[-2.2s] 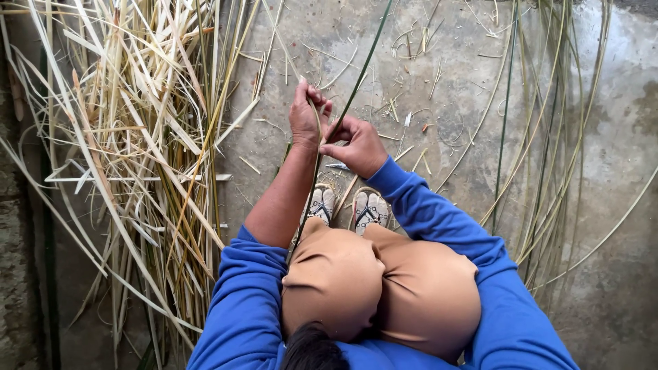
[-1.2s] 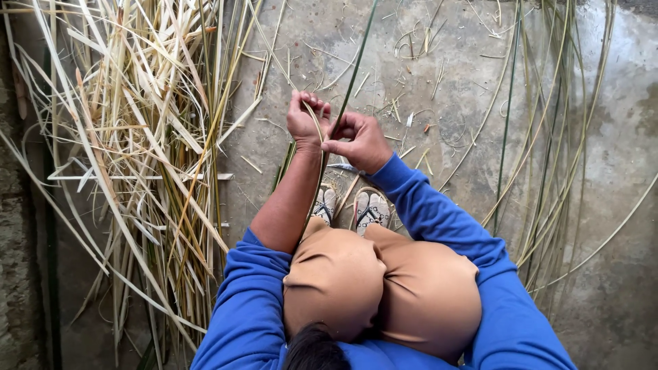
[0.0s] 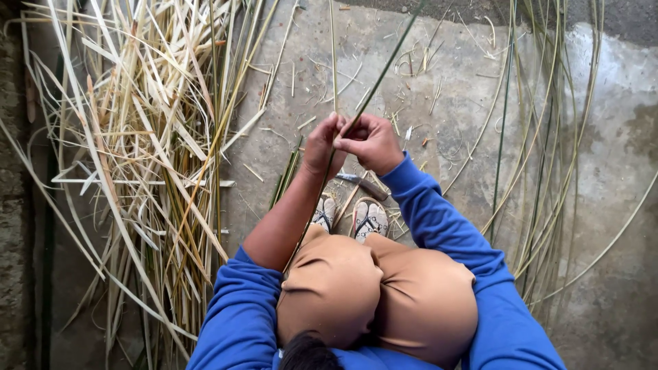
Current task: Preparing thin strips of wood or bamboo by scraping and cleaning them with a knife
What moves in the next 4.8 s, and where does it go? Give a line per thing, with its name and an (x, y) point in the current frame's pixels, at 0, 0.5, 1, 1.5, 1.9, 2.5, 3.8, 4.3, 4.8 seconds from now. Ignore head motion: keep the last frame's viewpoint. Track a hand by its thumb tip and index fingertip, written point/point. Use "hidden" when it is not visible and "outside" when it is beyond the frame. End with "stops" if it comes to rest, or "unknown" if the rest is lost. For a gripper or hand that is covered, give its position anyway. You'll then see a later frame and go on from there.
thin green outer bamboo strip: (363, 106) (362, 100) (359, 100) (361, 100) (352, 101) (351, 101) (353, 100) (358, 98) (346, 102)
thin pale inner bamboo strip: (336, 103) (317, 91) (326, 97) (322, 100) (302, 97) (318, 97) (304, 99) (323, 99) (295, 95)
left hand: (327, 104)/(337, 120) (317, 92)/(322, 105) (324, 106)/(331, 119) (320, 108)/(326, 120) (303, 101)/(310, 111) (316, 100)/(320, 117) (302, 103)/(309, 115) (319, 106)/(324, 122) (295, 97)/(303, 110)
right hand: (334, 144)/(344, 133) (327, 152)/(335, 137) (329, 141)/(340, 125) (331, 146)/(341, 133) (323, 165)/(331, 150) (329, 149)/(336, 135) (323, 161)/(330, 147) (331, 143)/(341, 130) (318, 161)/(327, 147)

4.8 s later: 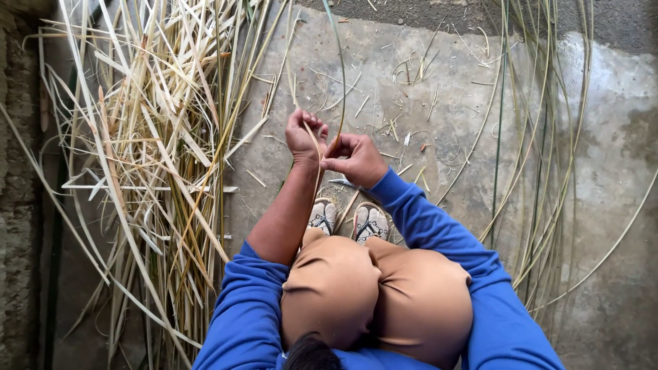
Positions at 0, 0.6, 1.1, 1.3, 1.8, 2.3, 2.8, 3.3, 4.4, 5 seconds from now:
thin green outer bamboo strip: (343, 111) (346, 107) (344, 110) (361, 107) (341, 111) (349, 105) (344, 112) (339, 113) (342, 130) (321, 156)
thin pale inner bamboo strip: (296, 105) (311, 111) (298, 109) (331, 106) (294, 106) (314, 107) (293, 105) (291, 108) (291, 133) (274, 162)
left hand: (296, 108)/(303, 120) (311, 121)/(317, 132) (298, 113)/(306, 123) (316, 113)/(323, 129) (297, 108)/(306, 122) (312, 115)/(321, 132) (295, 109)/(306, 122) (293, 114)/(303, 127) (300, 143)/(307, 161) (278, 164)/(287, 173)
right hand: (318, 166)/(326, 153) (320, 156)/(330, 142) (319, 161)/(327, 148) (325, 156)/(335, 144) (323, 157)/(330, 147) (326, 145)/(336, 136) (320, 158)/(329, 148) (317, 162)/(325, 150) (322, 183)/(326, 173) (315, 200)/(318, 194)

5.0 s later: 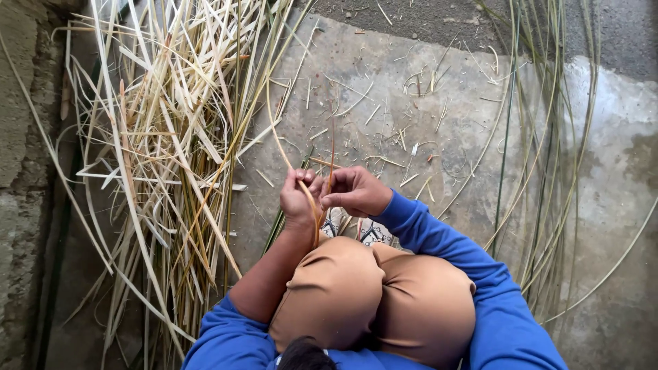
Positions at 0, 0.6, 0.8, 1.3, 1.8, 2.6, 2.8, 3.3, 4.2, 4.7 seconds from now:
knife with dark wooden handle: (369, 189) (369, 189) (369, 189) (369, 189) (369, 189) (381, 193) (378, 190) (401, 191) (437, 238) (402, 232)
thin green outer bamboo strip: (332, 159) (491, 135) (538, 165) (522, 162) (529, 166) hidden hidden hidden hidden hidden
thin pale inner bamboo strip: (287, 162) (203, 201) (174, 221) (162, 229) hidden hidden hidden hidden hidden hidden
yellow-green bamboo strip: hidden (289, 239) (289, 239) (289, 239) (289, 239) (289, 239) (289, 239) (300, 210) (353, 201) (374, 190)
left hand: (290, 166)/(298, 175) (216, 206)/(226, 216) (186, 230)/(196, 234) (201, 250)/(192, 245) (282, 216)/(272, 205) (289, 210)/(280, 204) (292, 211)/(283, 202) (291, 211)/(285, 207) (341, 156)/(348, 156) (367, 171)/(371, 169)
right hand: (325, 200)/(328, 195) (470, 141)/(478, 136) (509, 178)/(509, 181) (488, 252)/(492, 259) (449, 219)/(456, 212) (383, 197)/(390, 193) (380, 200)/(387, 192) (399, 179)/(394, 186) (413, 150)/(405, 144) (385, 144)/(378, 140)

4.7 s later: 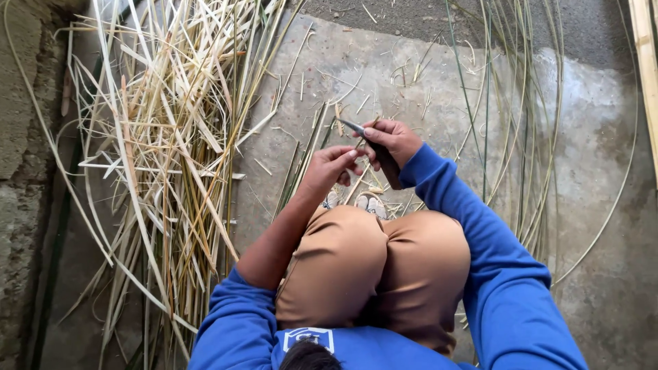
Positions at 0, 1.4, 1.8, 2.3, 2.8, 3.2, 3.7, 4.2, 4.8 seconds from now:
knife with dark wooden handle: (374, 147) (383, 119) (372, 132) (375, 152) (367, 156) (401, 140) (373, 159) (375, 157) (414, 141)
yellow-green bamboo strip: (356, 147) (323, 167) (335, 155) (356, 125) (345, 137) (330, 159) (340, 146) (345, 147) (333, 165)
left hand: (354, 156)/(358, 155) outside (308, 192)/(307, 174) (352, 141)/(361, 141) (347, 156)/(357, 158) (334, 174)/(345, 171) (342, 157)/(350, 153) (349, 157)/(354, 160) (341, 177)/(345, 178)
right hand: (369, 129)/(363, 126) (379, 101)/(373, 105) (367, 113)/(361, 118) (365, 139)/(355, 128) (359, 146)/(358, 139) (393, 117)/(392, 110) (364, 146)/(357, 136) (364, 141)/(365, 140) (403, 124)/(402, 112)

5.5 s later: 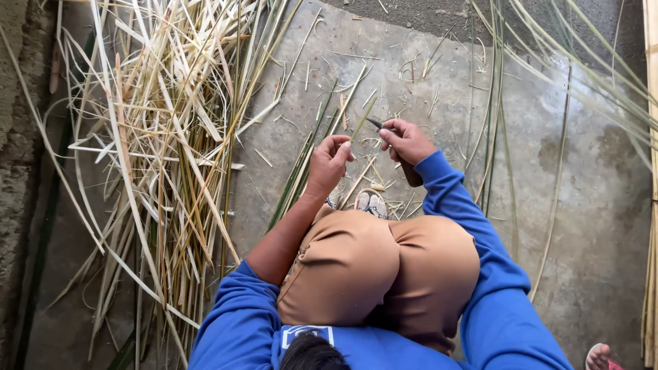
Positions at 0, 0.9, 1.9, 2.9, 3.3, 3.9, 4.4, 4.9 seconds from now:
knife with dark wooden handle: (396, 145) (383, 156) (408, 141) (379, 159) (395, 145) (396, 153) (381, 160) (388, 149)
yellow-green bamboo strip: (352, 138) (364, 143) (356, 145) (359, 145) (360, 148) (355, 150) (358, 145) (361, 151)
left hand: (346, 143)/(348, 140) (356, 145)/(358, 146) (351, 149)/(353, 148) (354, 149)/(354, 143) (356, 156)/(356, 150) (349, 155)/(352, 151) (351, 151)/(354, 144) (354, 156)/(358, 150)
right hand: (383, 132)/(382, 130) (376, 139)/(371, 130) (403, 115)/(397, 105) (369, 143)/(365, 133) (388, 122)/(389, 118) (384, 132)/(378, 120) (367, 140)/(367, 136) (377, 130)/(380, 129)

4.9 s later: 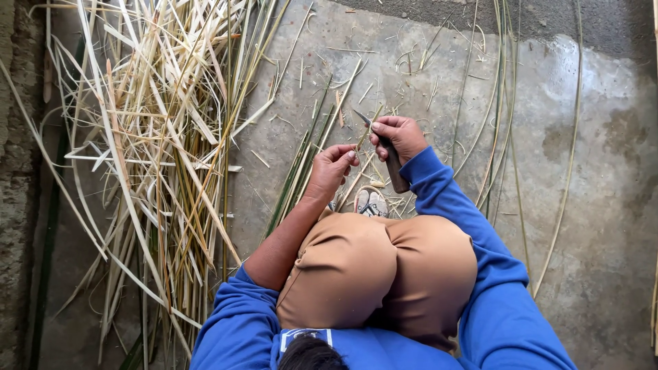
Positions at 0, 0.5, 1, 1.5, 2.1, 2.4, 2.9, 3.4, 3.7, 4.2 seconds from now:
knife with dark wooden handle: (386, 144) (396, 147) (375, 156) (418, 135) (401, 141) (384, 153) (384, 149) (377, 157) (395, 143) (378, 156)
yellow-green bamboo strip: (358, 147) (349, 150) (354, 148) (350, 158) (345, 137) (353, 135) (356, 142) (355, 142) (356, 148) (356, 138)
left hand: (351, 153)/(355, 146) (343, 155)/(346, 150) (346, 152)/(349, 147) (341, 164)/(346, 160) (347, 145)/(344, 137) (349, 141)/(350, 134) (353, 148)/(355, 141) (352, 148)/(353, 140) (354, 155)/(355, 148) (353, 143)/(354, 138)
right hand: (374, 125)/(377, 124) (383, 124)/(380, 115) (362, 140)/(364, 137) (413, 101)/(413, 99) (393, 115)/(386, 111) (373, 132)/(361, 119) (376, 127)/(369, 119) (365, 138)/(358, 131) (387, 118)/(379, 112) (368, 141)/(359, 126)

